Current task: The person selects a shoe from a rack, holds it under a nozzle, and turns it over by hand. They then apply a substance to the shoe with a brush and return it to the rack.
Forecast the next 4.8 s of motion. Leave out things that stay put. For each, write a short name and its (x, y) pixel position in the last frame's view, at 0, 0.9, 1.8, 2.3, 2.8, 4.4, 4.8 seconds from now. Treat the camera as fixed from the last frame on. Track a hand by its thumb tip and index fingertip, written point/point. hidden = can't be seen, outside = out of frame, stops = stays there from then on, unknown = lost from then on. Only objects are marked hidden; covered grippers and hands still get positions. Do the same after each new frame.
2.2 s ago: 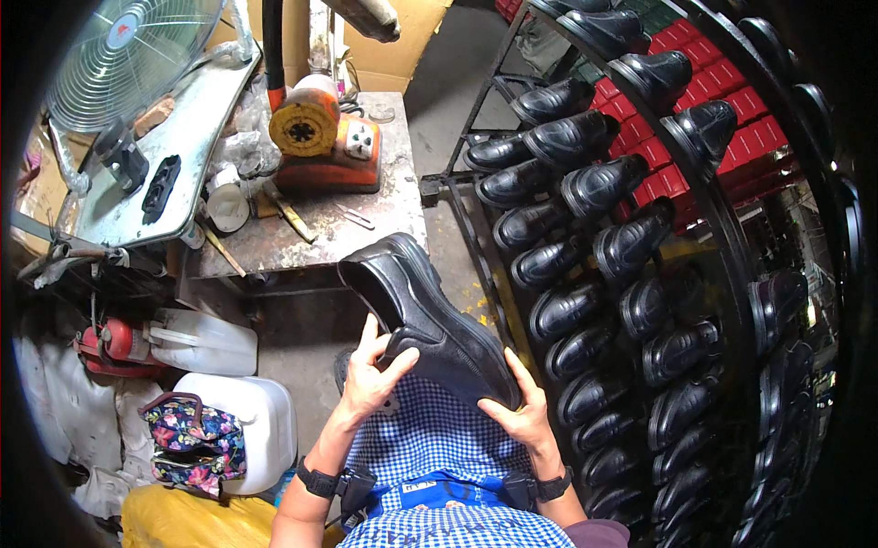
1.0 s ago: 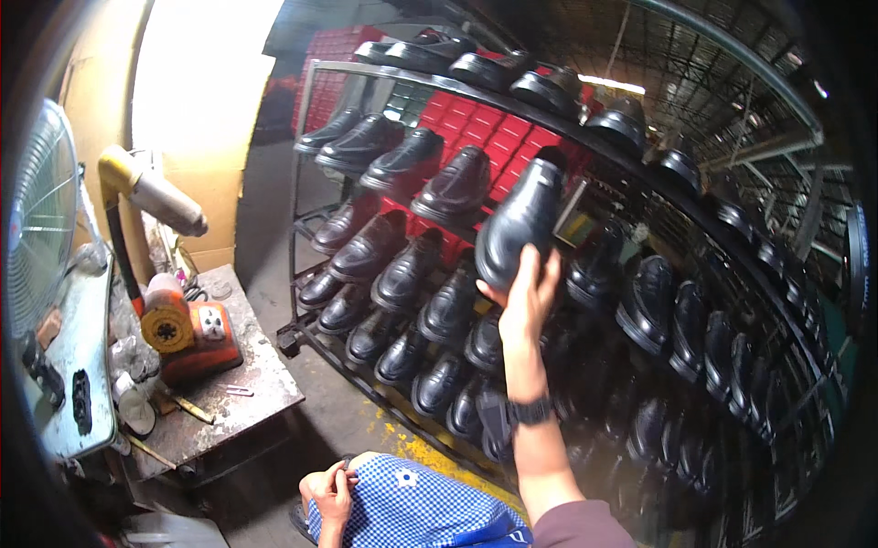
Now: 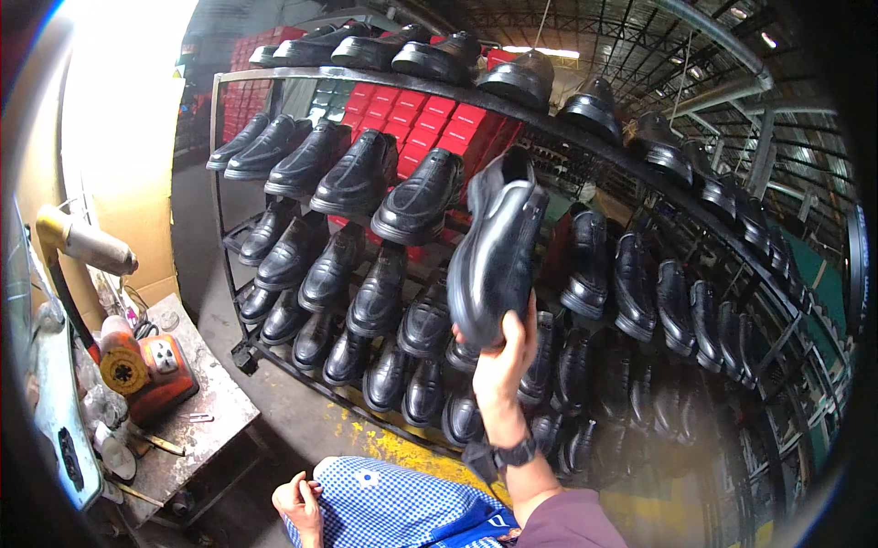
black leather shoe: (497, 249) (310, 418) (339, 385) (517, 252) (500, 230) stops
black leather shoe: (586, 263) (586, 263) (586, 263) (586, 263) (586, 263) (401, 464) (378, 483)
left hand: (303, 480)/(306, 474) (343, 472)/(312, 452) (366, 478)/(355, 455) (389, 467)/(387, 455) (385, 474)/(384, 463) (290, 446)/(318, 430) (287, 474)/(292, 467)
right hand: (508, 317)/(521, 291) (368, 471)/(371, 428) (405, 455)/(433, 408) (540, 309)/(554, 290) (561, 303)/(590, 285) (498, 479)/(485, 445) (465, 471)/(431, 453)

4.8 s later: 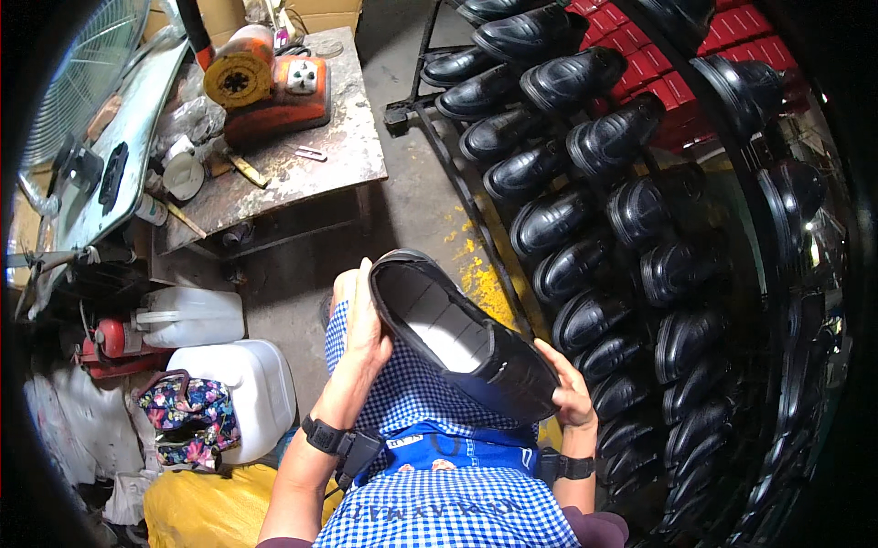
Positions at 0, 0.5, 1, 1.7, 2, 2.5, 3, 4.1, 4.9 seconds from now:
black leather shoe: (464, 340) (473, 331) (476, 332) (788, 365) (812, 304) stops
black leather shoe: (803, 377) (803, 377) (803, 377) (803, 377) (803, 377) (803, 377) (803, 377) (807, 376) (597, 241)
left hand: (369, 269)/(381, 261) (380, 273)/(391, 267) (381, 261)/(403, 258) (501, 316)/(507, 312) (495, 320)/(501, 317) (493, 326)/(496, 321) (500, 329)/(504, 323) (485, 322)/(490, 317) (470, 311)/(482, 302)
right hand: (557, 398)/(536, 344) (566, 357)/(538, 350) (565, 376)/(535, 348) (742, 461)/(751, 435) (813, 353)/(800, 334) (783, 417)/(794, 416) (794, 402)/(781, 390) (778, 439)/(776, 416) (582, 424)/(611, 352)

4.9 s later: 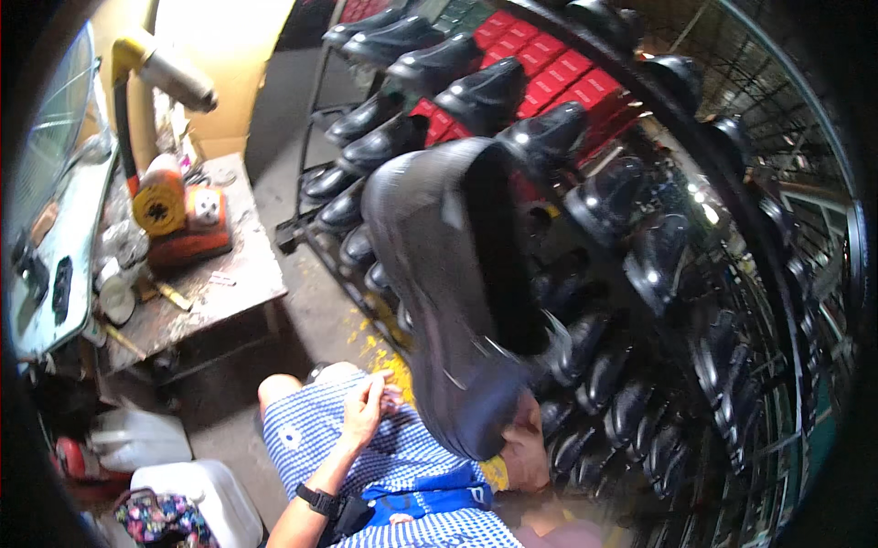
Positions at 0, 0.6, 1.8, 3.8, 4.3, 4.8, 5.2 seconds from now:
black leather shoe: (453, 295) (355, 323) (708, 334) (697, 300) hidden hidden hidden
black leather shoe: (716, 349) hidden hidden (431, 334) (353, 326) (254, 318) (153, 383)
left hand: (380, 381)/(389, 374) (379, 386)/(345, 351) (418, 369)/(423, 360) (404, 383)/(368, 337) (364, 373)/(312, 338) (287, 373)/(258, 355) (192, 435)/(189, 431)
right hand: (500, 433)/(503, 374) (392, 396)/(411, 354) (658, 432)/(682, 407) (468, 420)/(463, 366) (388, 411)/(397, 374) (368, 378)/(364, 347) (217, 320)/(218, 287)

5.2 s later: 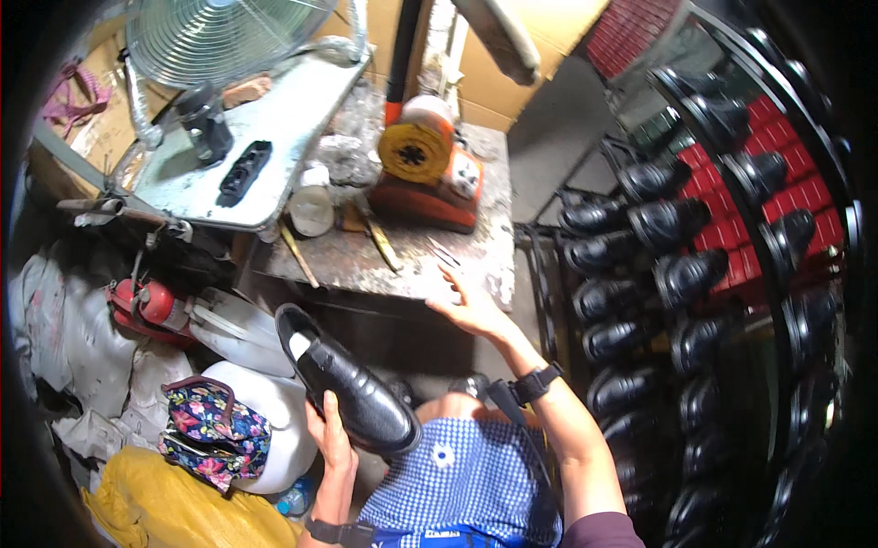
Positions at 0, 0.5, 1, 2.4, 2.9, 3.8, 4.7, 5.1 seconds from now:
black leather shoe: (348, 384) (342, 389) (339, 384) (295, 389) (307, 391) (314, 381) (412, 360) hidden
wooden-handled brush: (380, 237) (367, 208) (323, 212) (350, 425) (358, 437) (402, 256) hidden hidden
left hand: (327, 394)/(322, 381) (332, 396)/(319, 388) (327, 391)/(319, 383) (282, 394)/(273, 378) (292, 396)/(284, 378) (291, 384)/(297, 375) (393, 403)/(362, 361) (577, 449)/(589, 439)
right hand: (427, 303)/(441, 267) (380, 232)/(387, 223) (332, 220)/(336, 216) (414, 396)/(403, 385) (425, 404)/(413, 394) (447, 281)/(442, 267) (463, 443)/(475, 386) outside

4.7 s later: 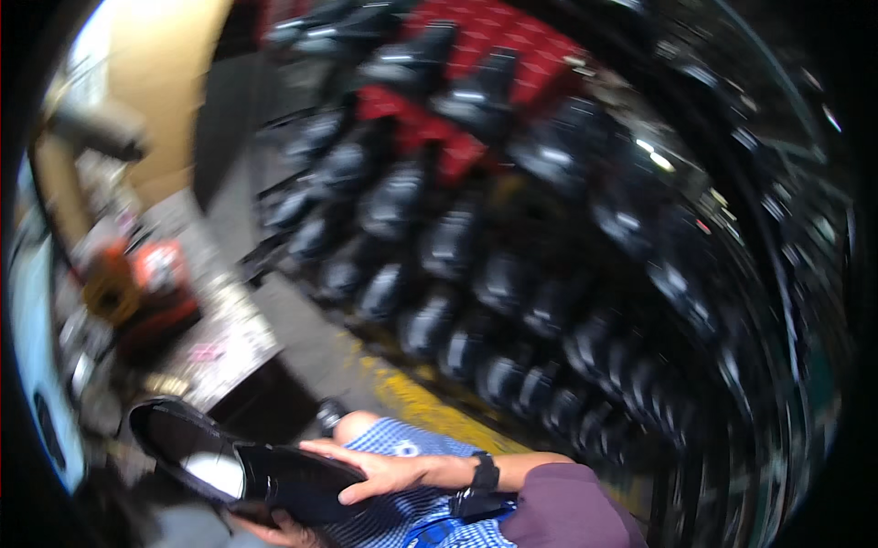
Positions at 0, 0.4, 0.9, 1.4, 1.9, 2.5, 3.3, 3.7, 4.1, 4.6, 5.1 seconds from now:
black leather shoe: (247, 469) (704, 341) (744, 361) (729, 336) stops
black leather shoe: hidden (742, 362) (742, 362) (742, 362) (736, 356) (740, 397) (558, 442) (549, 448) (627, 397) (750, 379) (742, 359)
left hand: (274, 507)/(230, 491) (446, 408)/(449, 389) (429, 399)/(417, 398) (413, 398)/(404, 398) (472, 409)/(468, 417) (447, 405)/(439, 411) (476, 383)/(498, 381) (514, 406)/(511, 403) (526, 374)/(530, 377) (475, 410)/(472, 411) (468, 410)/(464, 412)
right hand: (345, 495)/(309, 442) (672, 457)/(674, 412) (735, 387)/(740, 379) (740, 404)/(738, 400) (747, 382)/(728, 378) (715, 459)/(713, 442) (603, 472)/(606, 427) (587, 470)/(582, 425) (650, 457)/(644, 426) (743, 417)/(746, 413) (754, 404)/(739, 407)

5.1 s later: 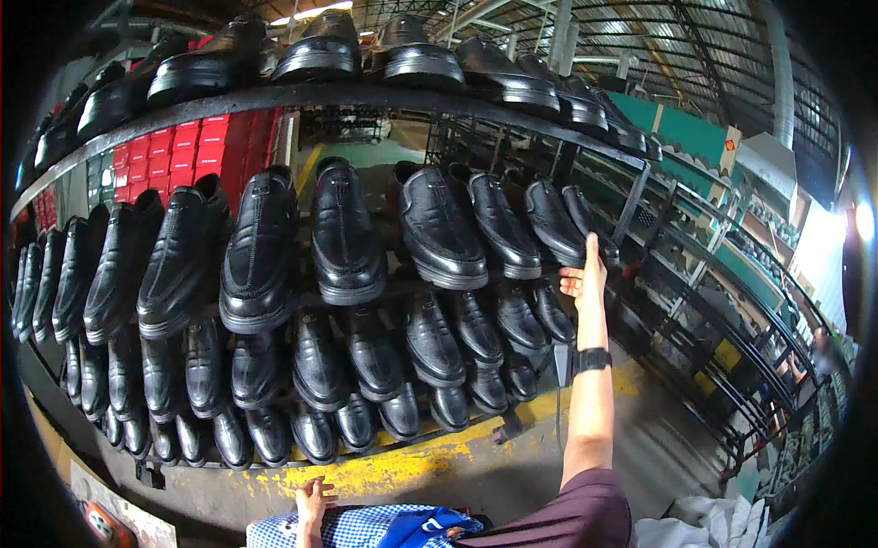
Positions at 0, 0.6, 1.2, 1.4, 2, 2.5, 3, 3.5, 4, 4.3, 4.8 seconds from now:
black leather shoe: (556, 223) (604, 285) (382, 474) (377, 489) (310, 470) (137, 478) hidden hidden hidden (101, 475) (172, 462)
left hand: (317, 478)/(323, 478) (313, 475)/(321, 473) (271, 476)/(307, 464) (276, 488)/(304, 480) (258, 507)/(271, 497) outside outside outside stops
right hand: (592, 236)/(581, 250) (600, 363)/(572, 346) (451, 437)/(429, 390) (445, 454)/(413, 408) (366, 456)/(354, 415) (159, 480)/(147, 446) (86, 472)/(77, 442) unknown

